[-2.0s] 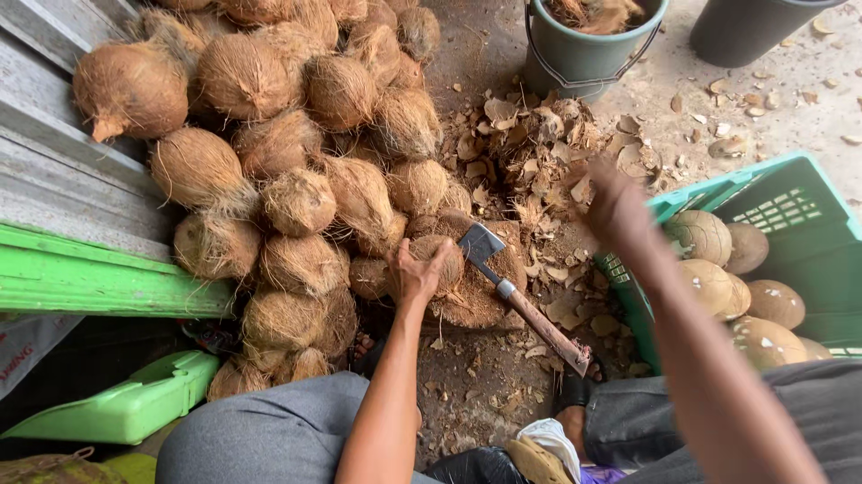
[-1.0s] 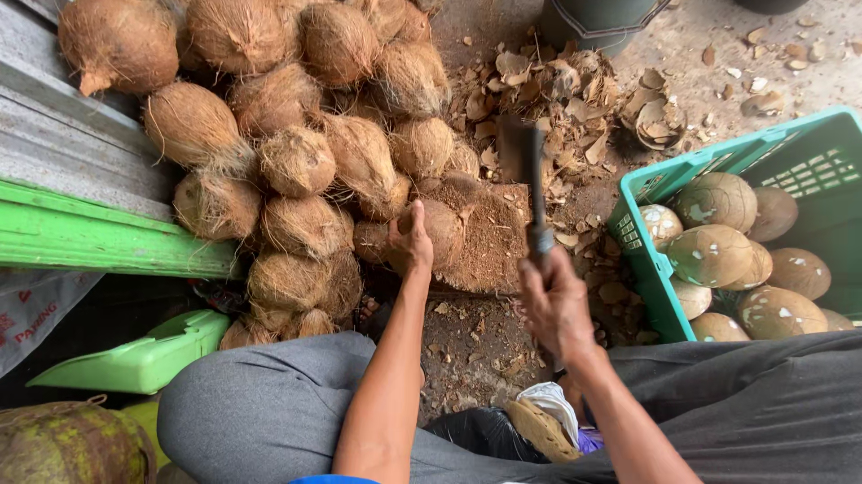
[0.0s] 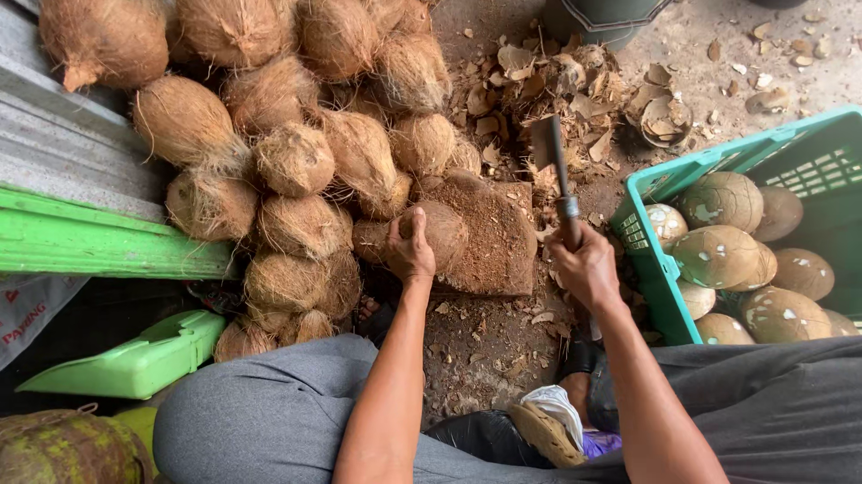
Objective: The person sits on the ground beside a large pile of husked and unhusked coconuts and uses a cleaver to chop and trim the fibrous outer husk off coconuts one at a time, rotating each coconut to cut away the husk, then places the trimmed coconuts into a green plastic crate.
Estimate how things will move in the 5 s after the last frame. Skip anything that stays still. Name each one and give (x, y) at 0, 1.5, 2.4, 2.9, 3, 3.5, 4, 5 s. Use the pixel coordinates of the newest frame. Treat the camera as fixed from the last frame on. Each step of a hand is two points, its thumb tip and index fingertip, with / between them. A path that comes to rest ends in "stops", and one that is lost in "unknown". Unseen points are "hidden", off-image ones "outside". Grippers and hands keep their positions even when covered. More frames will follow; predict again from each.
cleaver with wooden handle: (567, 204) (497, 265) (514, 249) (519, 251) (496, 259) (519, 270) (525, 271) (536, 255)
round brown dehusked coconut: (432, 238) (430, 233) (436, 232) (435, 231) (433, 233) (468, 241) (463, 236) (457, 238)
left hand: (417, 211)/(416, 221) (417, 202)/(422, 212) (421, 199)/(421, 212) (425, 199)/(422, 208) (423, 199)/(421, 208) (471, 210)/(460, 220) (462, 205)/(451, 221) (462, 209)/(440, 212)
right hand: (552, 242)/(555, 244) (491, 287)/(496, 299) (492, 279)/(503, 296) (496, 274)/(500, 286) (484, 282)/(489, 293) (511, 296)/(517, 309) (518, 296)/(526, 305) (518, 284)/(538, 304)

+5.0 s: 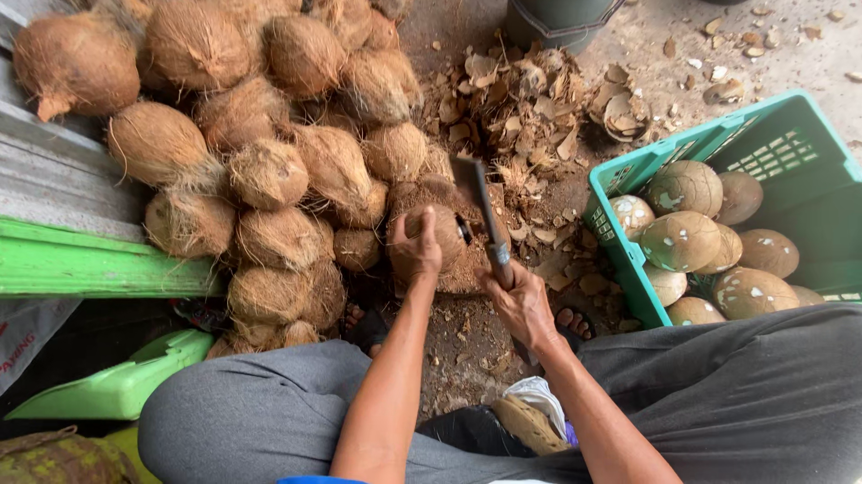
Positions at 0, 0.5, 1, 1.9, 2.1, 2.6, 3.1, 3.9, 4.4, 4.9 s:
cleaver with wooden handle: (497, 250) (504, 263) (491, 265) (504, 247) (495, 253) (499, 244) (508, 240) (512, 235) (524, 240) (499, 239)
round brown dehusked coconut: (427, 241) (425, 241) (426, 237) (430, 228) (433, 230) (434, 228) (435, 229) (432, 236) (436, 229) (436, 225)
left hand: (428, 212)/(410, 217) (410, 211)/(408, 213) (421, 197)/(424, 212) (418, 195)/(419, 210) (418, 194)/(427, 216) (430, 198)/(436, 211) (428, 196)/(435, 215) (444, 218)/(424, 203) (431, 194)/(435, 211) (432, 188)/(436, 208)
right hand: (482, 279)/(502, 297) (495, 283)/(502, 291) (480, 285)/(489, 303) (488, 276)/(488, 283) (486, 271)/(493, 283) (484, 263)/(496, 283) (487, 267)/(491, 282) (493, 264)/(500, 271) (497, 256)/(503, 272) (481, 264)/(494, 281)

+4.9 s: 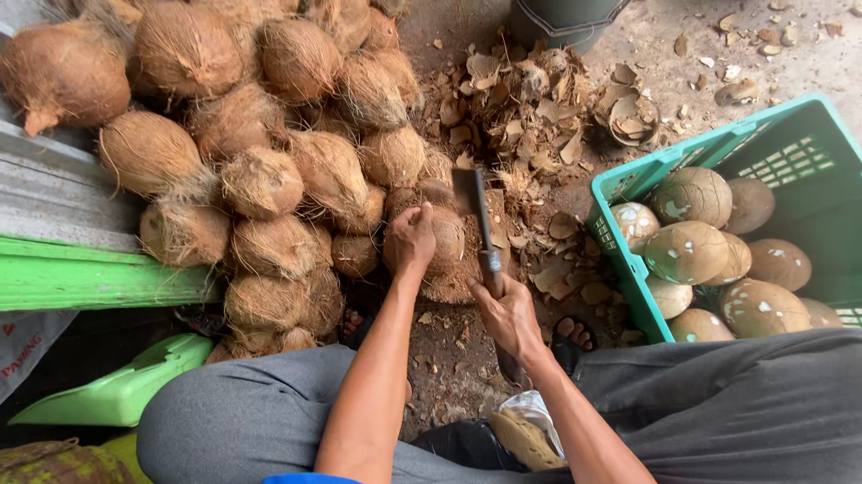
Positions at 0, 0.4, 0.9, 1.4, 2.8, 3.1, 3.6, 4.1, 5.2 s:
cleaver with wooden handle: (490, 258) (486, 262) (476, 272) (491, 262) (528, 261) (501, 265) (499, 263) (488, 280) (503, 260)
round brown dehusked coconut: (428, 239) (429, 239) (424, 238) (429, 237) (432, 241) (436, 243) (434, 242) (427, 257) (428, 242)
left hand: (424, 202)/(429, 221) (420, 197)/(426, 211) (422, 203)/(427, 226) (421, 201)/(424, 220) (424, 211)/(431, 227) (424, 212)/(432, 228) (425, 209)/(431, 229) (426, 232)/(417, 221) (419, 202)/(424, 216)
right hand: (472, 285)/(484, 302) (469, 284)/(481, 300) (466, 279)/(475, 297) (481, 285)/(482, 293) (494, 280)/(499, 299) (482, 288)/(487, 303) (501, 290)/(496, 300) (474, 310)/(490, 323) (482, 290)/(482, 299)

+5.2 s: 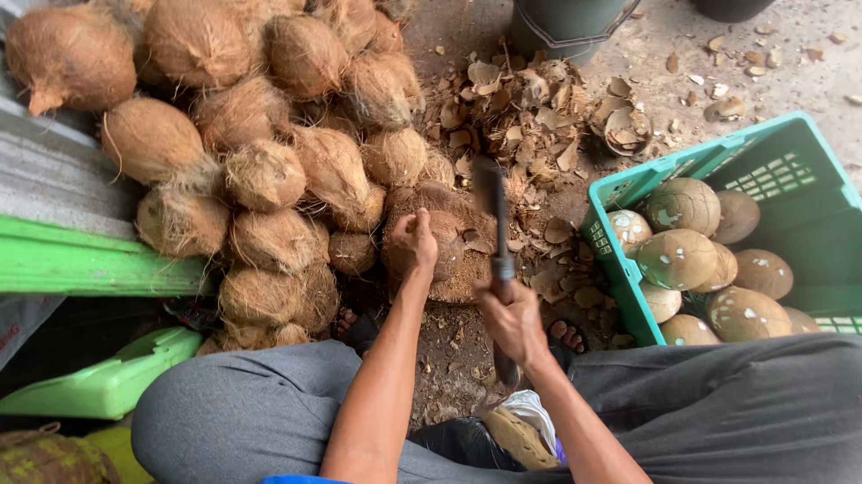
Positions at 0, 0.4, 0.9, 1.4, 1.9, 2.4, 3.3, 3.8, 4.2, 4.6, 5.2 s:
cleaver with wooden handle: (501, 265) (495, 261) (506, 265) (490, 275) (490, 269) (500, 259) (508, 257) (541, 248) (527, 258) (499, 265) (486, 272)
right hand: (480, 293)/(479, 302) (477, 284)/(481, 297) (489, 291)/(498, 293) (482, 292)/(483, 303) (476, 292)/(481, 306) (481, 282)/(491, 301) (490, 281)/(499, 302) (500, 275)/(506, 296) (488, 280)/(495, 304) (478, 284)/(489, 304) (477, 291)/(481, 303)

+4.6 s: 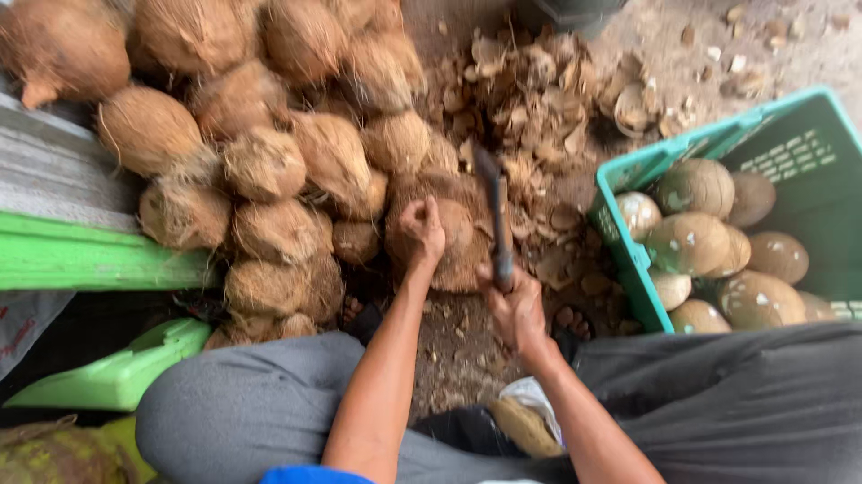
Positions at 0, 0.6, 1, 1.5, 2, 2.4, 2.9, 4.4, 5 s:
cleaver with wooden handle: (502, 258) (489, 264) (501, 281) (523, 245) (535, 256) (509, 262) (493, 261) (513, 248) (488, 258)
right hand: (481, 279)/(493, 298) (480, 284)/(485, 296) (497, 307)/(506, 310) (498, 275)/(506, 293) (492, 267)/(497, 285) (482, 271)/(490, 290) (481, 282)/(482, 294) (492, 274)/(504, 294) (479, 276)/(486, 295)

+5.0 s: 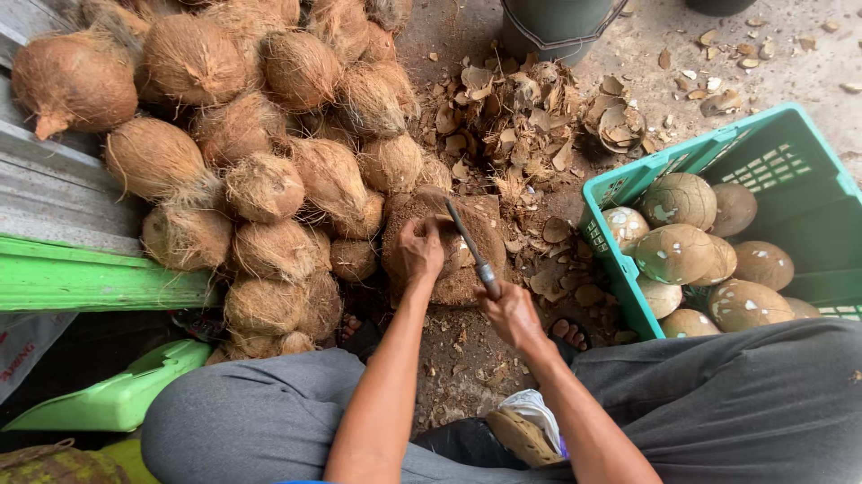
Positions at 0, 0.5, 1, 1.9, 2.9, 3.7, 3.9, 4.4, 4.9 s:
cleaver with wooden handle: (483, 272) (492, 264) (506, 259) (491, 270) (494, 273) (521, 249) (498, 265) (499, 262) (503, 270)
left hand: (430, 215)/(420, 225) (434, 223)/(429, 220) (432, 216)/(426, 221) (433, 217)/(423, 221) (455, 228)/(423, 222) (434, 218)/(428, 229) (435, 217)/(432, 230) (436, 215)/(427, 219) (425, 219)/(425, 229)
right hand: (475, 289)/(483, 308) (482, 282)/(494, 292) (483, 278)/(496, 303) (482, 280)/(493, 303) (479, 299)/(489, 303) (498, 272)/(503, 286) (484, 286)/(493, 302) (490, 281)/(487, 294) (489, 291)/(495, 303)

